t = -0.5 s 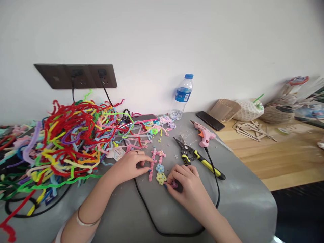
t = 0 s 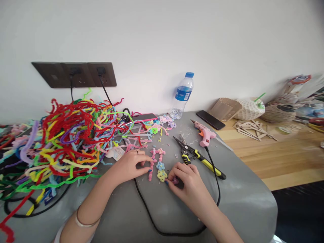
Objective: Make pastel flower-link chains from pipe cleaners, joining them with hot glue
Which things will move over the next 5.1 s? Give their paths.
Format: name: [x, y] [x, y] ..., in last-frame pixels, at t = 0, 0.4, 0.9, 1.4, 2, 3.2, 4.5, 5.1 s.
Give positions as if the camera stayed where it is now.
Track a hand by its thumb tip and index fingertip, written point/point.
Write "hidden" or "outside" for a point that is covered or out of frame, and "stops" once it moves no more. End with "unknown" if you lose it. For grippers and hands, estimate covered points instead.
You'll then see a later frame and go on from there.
pastel pipe cleaner flower chain: [160, 166] [161, 167] [161, 166] [161, 167] [160, 167] [160, 168] [158, 145] [156, 145]
left hand: [148, 166]/[154, 163] [147, 165]/[153, 163] [147, 163]/[154, 161] [148, 162]/[154, 161] [147, 161]/[154, 161] [142, 152]/[147, 154] [141, 149]/[143, 148] [147, 155]/[149, 149]
right hand: [172, 178]/[172, 183] [174, 179]/[173, 184] [173, 179]/[172, 183] [172, 179]/[172, 183] [173, 179]/[172, 183] [168, 157]/[164, 154] [165, 138]/[163, 140] [154, 134]/[154, 133]

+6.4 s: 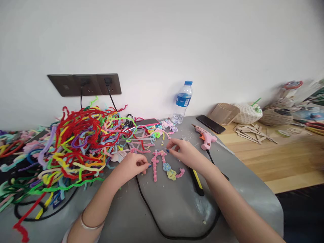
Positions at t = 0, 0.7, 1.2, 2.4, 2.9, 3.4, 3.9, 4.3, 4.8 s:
left hand: [149, 164]/[147, 170] [147, 162]/[150, 163] [151, 169]/[157, 175] [127, 141]/[129, 147] [115, 142]/[119, 150] [132, 152]/[135, 150] [128, 144]/[127, 143] [127, 149]/[136, 152] [133, 156]/[134, 161]
right hand: [171, 150]/[168, 151] [177, 177]/[172, 173] [177, 175]/[177, 179] [186, 168]/[203, 180] stops

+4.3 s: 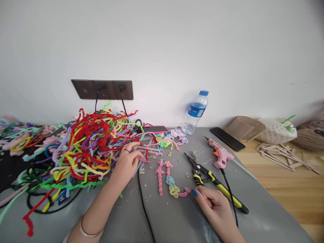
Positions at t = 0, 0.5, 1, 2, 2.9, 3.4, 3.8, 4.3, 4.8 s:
small lavender pipe cleaner piece: hidden hidden [146, 164] [151, 159] [156, 165] [156, 165] [155, 163] [156, 166] [160, 178]
left hand: [134, 156]/[142, 159] [139, 163]/[139, 168] [142, 164]/[144, 167] [145, 160]/[148, 162] [150, 164]/[154, 167] [151, 164]/[155, 166] [150, 164]/[153, 165] [152, 166]/[154, 167] [158, 179]/[158, 182]
right hand: [194, 189]/[214, 206] [194, 188]/[213, 205] [194, 188]/[213, 206] [158, 161]/[155, 163] [161, 164]/[158, 166] [160, 166]/[159, 168] [162, 163]/[160, 165] [161, 165]/[160, 169] [162, 178]/[163, 179]

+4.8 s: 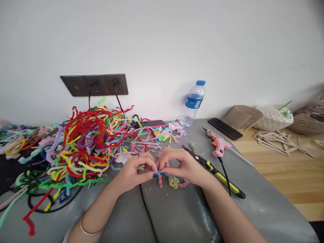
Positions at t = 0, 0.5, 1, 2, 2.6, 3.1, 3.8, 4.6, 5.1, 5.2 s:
small lavender pipe cleaner piece: [158, 171] [159, 168] [160, 168] [160, 168] [160, 168] [154, 160] stops
left hand: [156, 173]/[157, 175] [157, 170]/[157, 172] [157, 169]/[157, 169] [156, 167]/[157, 171] [156, 167]/[156, 170] [150, 160]/[150, 164] [152, 161]/[152, 165] [151, 159]/[151, 159] stops
right hand: [159, 171]/[161, 173] [160, 166]/[162, 169] [163, 169]/[165, 171] [162, 163]/[161, 166] [160, 163]/[161, 167] [155, 159]/[155, 159] [158, 159]/[155, 160] [159, 156]/[156, 159] [157, 158]/[155, 159] [158, 159]/[156, 158]

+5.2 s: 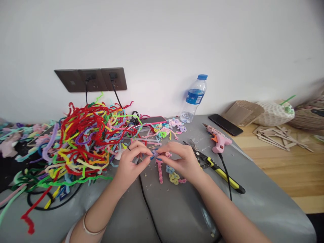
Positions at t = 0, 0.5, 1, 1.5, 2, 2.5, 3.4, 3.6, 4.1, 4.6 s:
small lavender pipe cleaner piece: [154, 155] [159, 171] [159, 170] [158, 168] [158, 168] [157, 158] [157, 159] [157, 159] [156, 159] [157, 153]
left hand: [149, 154]/[151, 156] [155, 170]/[158, 173] [154, 168]/[158, 172] [154, 166]/[157, 170] [154, 167]/[157, 170] [150, 157]/[154, 160] [151, 157]/[155, 159] [151, 157]/[154, 161] [149, 157]/[152, 165] [151, 153]/[155, 155]
right hand: [158, 156]/[157, 155] [180, 140]/[167, 144] [180, 140]/[167, 143] [179, 141]/[168, 141] [176, 141]/[167, 140] [159, 156]/[159, 160] [158, 158]/[160, 161] [158, 158]/[160, 161] [155, 161]/[162, 163] [158, 151]/[163, 156]

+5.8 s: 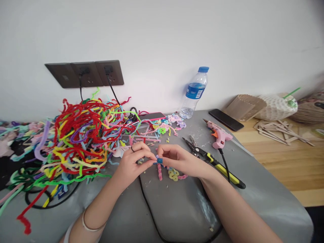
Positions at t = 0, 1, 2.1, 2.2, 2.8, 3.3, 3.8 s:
small lavender pipe cleaner piece: [157, 159] [158, 161] [156, 159] [156, 158] [154, 153] [154, 156] [155, 157]
right hand: [156, 159]/[164, 163] [157, 158]/[162, 163] [155, 156]/[160, 161] [155, 155]/[160, 160] [155, 150]/[156, 152] [157, 153]/[155, 157] [158, 154]/[158, 159]

